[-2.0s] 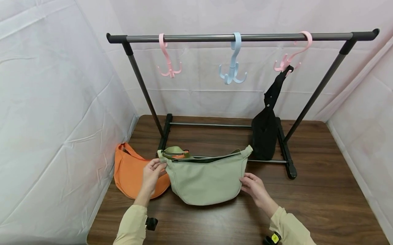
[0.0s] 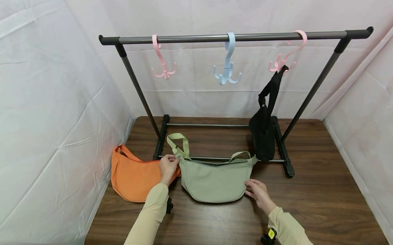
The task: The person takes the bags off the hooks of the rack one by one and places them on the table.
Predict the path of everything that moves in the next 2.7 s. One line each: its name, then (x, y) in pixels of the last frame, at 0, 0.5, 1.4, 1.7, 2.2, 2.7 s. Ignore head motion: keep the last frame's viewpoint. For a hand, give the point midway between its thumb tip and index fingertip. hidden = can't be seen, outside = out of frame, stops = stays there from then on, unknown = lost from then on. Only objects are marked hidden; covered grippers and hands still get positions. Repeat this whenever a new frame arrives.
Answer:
left hand: (175, 156) (176, 155) (176, 141) (193, 125) (233, 93) (271, 65)
right hand: (240, 178) (240, 179) (260, 166) (262, 161) (265, 159) (268, 158)

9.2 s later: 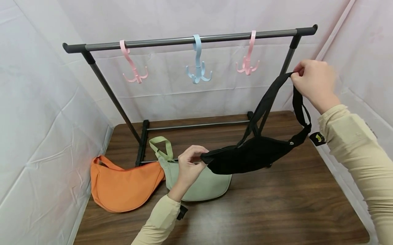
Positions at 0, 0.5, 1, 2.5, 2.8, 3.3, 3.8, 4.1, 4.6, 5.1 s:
black shoulder bag: (249, 156) (249, 161) (239, 157) (231, 154) (235, 155) (250, 159) (262, 165) (265, 167) (265, 170) (269, 172)
left hand: (205, 154) (203, 153) (199, 148) (189, 145) (195, 143) (210, 144) (223, 148) (226, 151) (227, 151) (228, 153)
right hand: (288, 75) (274, 91) (278, 103) (253, 150) (258, 151) (271, 154) (286, 156) (288, 157) (287, 160) (289, 164)

